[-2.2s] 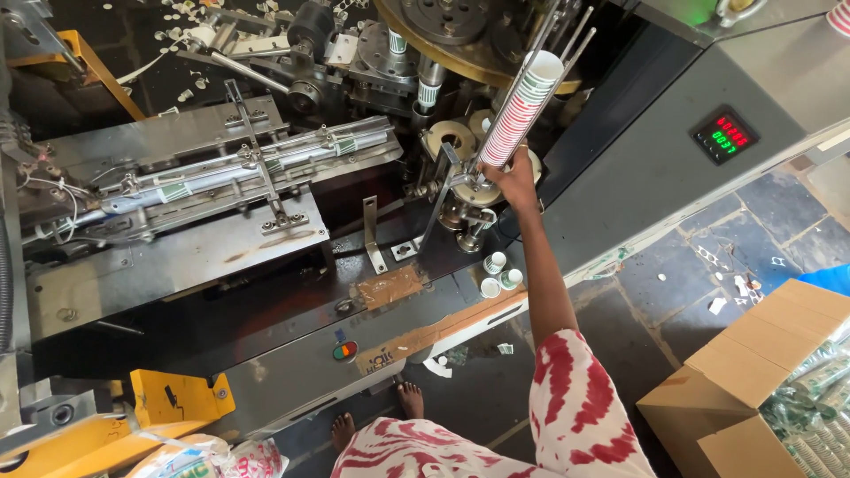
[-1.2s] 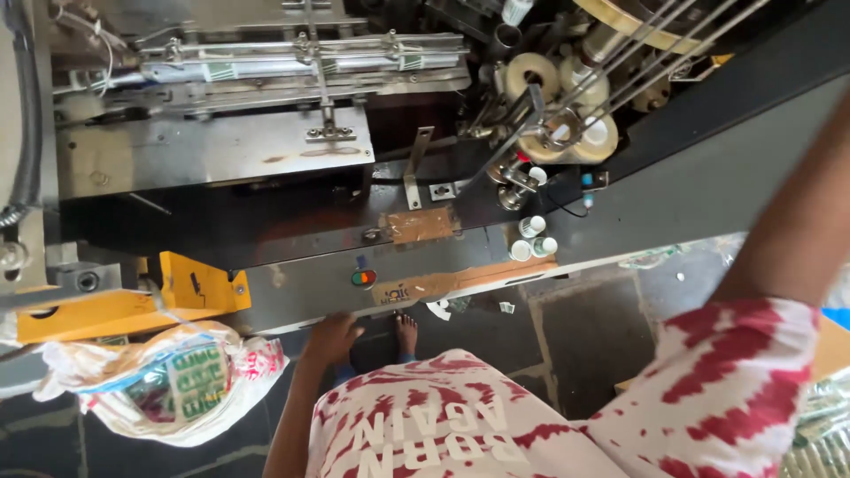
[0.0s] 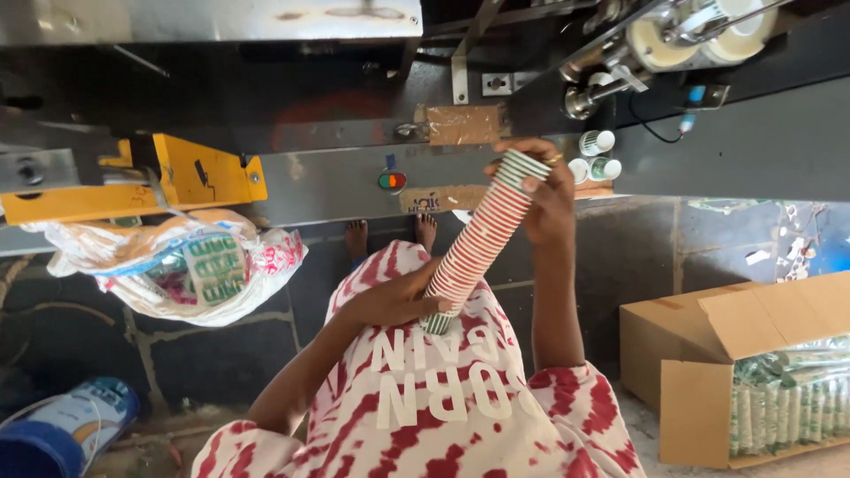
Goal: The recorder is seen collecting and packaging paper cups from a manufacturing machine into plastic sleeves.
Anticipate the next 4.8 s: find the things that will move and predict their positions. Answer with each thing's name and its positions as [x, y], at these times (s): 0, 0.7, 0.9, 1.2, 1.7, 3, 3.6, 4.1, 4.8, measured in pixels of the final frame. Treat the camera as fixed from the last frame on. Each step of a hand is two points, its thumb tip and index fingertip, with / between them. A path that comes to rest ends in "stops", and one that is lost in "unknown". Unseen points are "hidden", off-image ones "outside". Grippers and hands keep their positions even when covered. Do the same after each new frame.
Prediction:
long stack of red and green paper cups: [483, 239] [496, 201] [519, 188] [538, 182] [533, 144] [372, 215] [443, 274] stops
short stack of green-topped paper cups: hidden hidden hidden hidden hidden hidden [545, 167] [525, 184] [564, 170]
red paper cup: hidden hidden hidden hidden [473, 159] [460, 170] stops
left hand: [450, 303]/[460, 254] [450, 255]/[431, 209] [453, 246]/[432, 202] [443, 243]/[423, 200] [438, 258]/[417, 192] [321, 178]/[323, 153] [442, 246]/[481, 232] [450, 246]/[485, 234] [443, 244]/[484, 240]
right hand: [523, 179]/[518, 147] [540, 183]/[549, 138] [456, 241]/[483, 179] [460, 231]/[488, 179] [477, 164]/[494, 142] [445, 253]/[444, 224] [564, 176]/[557, 139] [531, 194]/[524, 176] [576, 182]/[570, 162]

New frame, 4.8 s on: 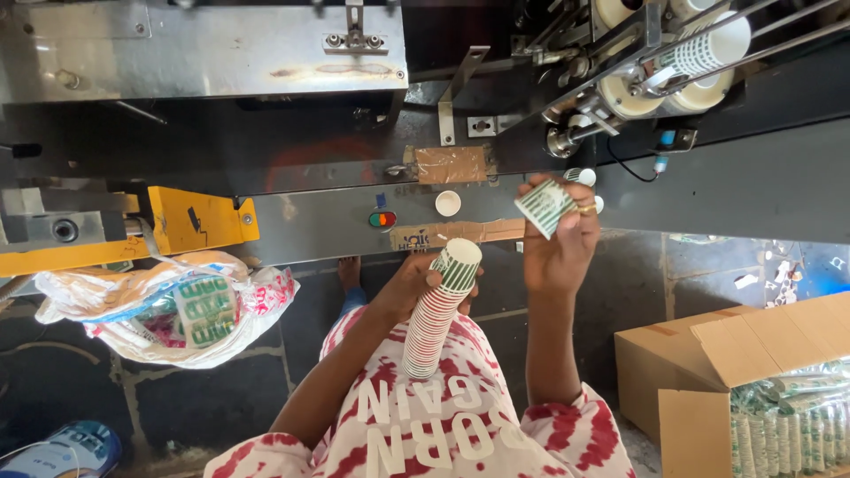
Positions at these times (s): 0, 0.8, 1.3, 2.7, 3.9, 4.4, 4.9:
long stack of red and green paper cups: [438, 308] [438, 315] [436, 315] [431, 319] [433, 311] [434, 321] [428, 324]
short stack of green-topped paper cups: [546, 207] [533, 223] [467, 269] [538, 243] [467, 272] [490, 273] [526, 252]
left hand: [432, 278]/[473, 271] [432, 292]/[476, 288] [428, 294]/[467, 288] [428, 310]/[470, 301] [420, 311]/[463, 301] [422, 312]/[461, 308] [420, 314]/[459, 310]
right hand: [557, 219]/[551, 199] [519, 251]/[548, 198] [484, 293]/[498, 235] [498, 290]/[515, 218] [467, 314]/[487, 234] [465, 316]/[472, 251] [487, 306]/[497, 235]

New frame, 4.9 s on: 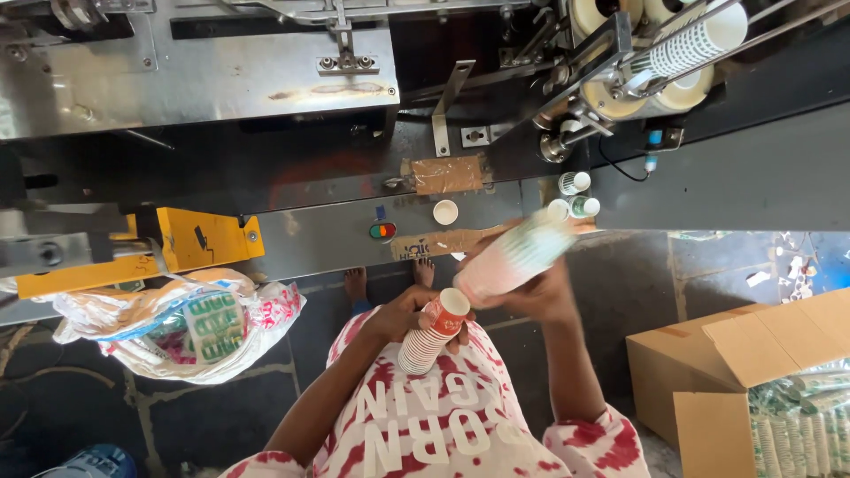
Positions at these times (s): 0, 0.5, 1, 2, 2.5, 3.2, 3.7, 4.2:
long stack of red and green paper cups: [432, 335] [433, 336] [432, 309] [408, 300] [402, 293] [298, 213] [305, 220] [305, 220]
short stack of green-topped paper cups: [518, 255] [546, 262] hidden hidden hidden hidden hidden hidden
red paper cup: [446, 211] [446, 211] [446, 211] [447, 169] [400, 216] [231, 229] [245, 228] [245, 228]
bundle of green-printed plastic sleeves: [215, 325] [215, 325] [215, 325] [215, 325] [215, 325] [215, 325] [215, 325] [198, 311]
left hand: [422, 323]/[461, 318] [422, 328]/[467, 324] [376, 294]/[420, 230] [407, 233]/[436, 225] [365, 234]/[357, 183] [276, 236]/[264, 202] [236, 309]/[212, 305] [225, 318]/[224, 315]
right hand: [485, 309]/[490, 240] [498, 314]/[513, 234] [436, 334]/[420, 282] [439, 164]/[446, 143] [390, 261]/[395, 231] [328, 221]/[310, 193] [358, 228]/[367, 204] [424, 213]/[416, 211]

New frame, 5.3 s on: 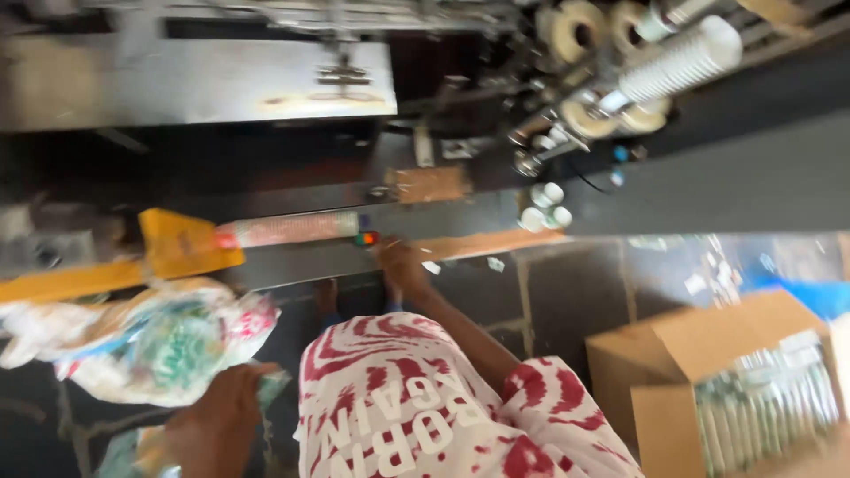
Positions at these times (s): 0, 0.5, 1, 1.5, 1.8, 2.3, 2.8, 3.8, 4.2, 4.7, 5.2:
green and white paper cup: [533, 219] [537, 216] [365, 220] hidden hidden hidden hidden hidden hidden hidden hidden
green and white paper cup: [559, 216] [559, 216] [559, 216] [559, 216] [558, 219] [591, 227] [404, 231] [347, 222] hidden hidden hidden
clear printed plastic sleeve: hidden hidden hidden hidden hidden hidden hidden hidden hidden [376, 232] [374, 257]
bundle of green-printed plastic sleeves: [270, 388] [296, 366] [316, 350] [330, 338] [333, 336] [323, 335] [301, 343] [311, 308] [323, 302] [230, 308] [186, 359]
left hand: [262, 374]/[249, 381] [362, 329]/[346, 328] [331, 314]/[314, 319] [315, 327]/[296, 333] [318, 323]/[299, 330] [317, 320]/[301, 326] [307, 323]/[291, 331] [297, 313]/[301, 294] [324, 301]/[308, 296] [226, 325]/[225, 314] [310, 296]/[343, 239]
right hand: [393, 257]/[397, 252] [508, 228]/[518, 225] [378, 227]/[370, 225] [523, 212]/[543, 210] [551, 216]/[578, 215] [609, 222]/[606, 214] [432, 220]/[421, 212] [354, 240]/[351, 216] [349, 282]/[339, 251] [419, 216]/[411, 210] [430, 212]/[434, 234]

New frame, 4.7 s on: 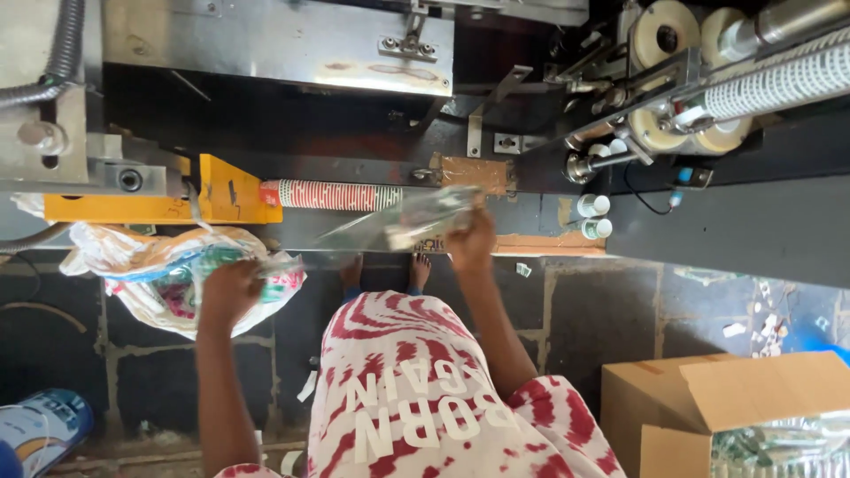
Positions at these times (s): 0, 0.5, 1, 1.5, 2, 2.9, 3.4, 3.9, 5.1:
long stack of red and green paper cups: [335, 197] [335, 197] [335, 197] [335, 197] [335, 197] [334, 195] [413, 263] [410, 271] [388, 275]
clear printed plastic sleeve: [418, 219] [414, 243] [444, 242] [445, 277] [441, 321] [336, 244] [373, 240] [388, 219] [374, 261]
bundle of green-printed plastic sleeves: [270, 270] [227, 293] stops
green and white paper cup: hidden hidden hidden hidden hidden [524, 53] [524, 53] [524, 53] [501, 102]
left hand: [263, 285]/[264, 274] [349, 270]/[387, 219] [378, 231]/[384, 234] [430, 278]/[438, 273] [429, 346]/[420, 337] [281, 193]/[277, 178] [352, 209]/[370, 183] [364, 225]/[380, 204] unknown
right hand: [465, 210]/[457, 203] [477, 207]/[478, 230] [502, 238]/[507, 229] [457, 272]/[459, 265] [456, 336]/[462, 327] [377, 224]/[379, 192] [396, 219]/[397, 192] [397, 233]/[385, 215] [501, 90]/[527, 70]

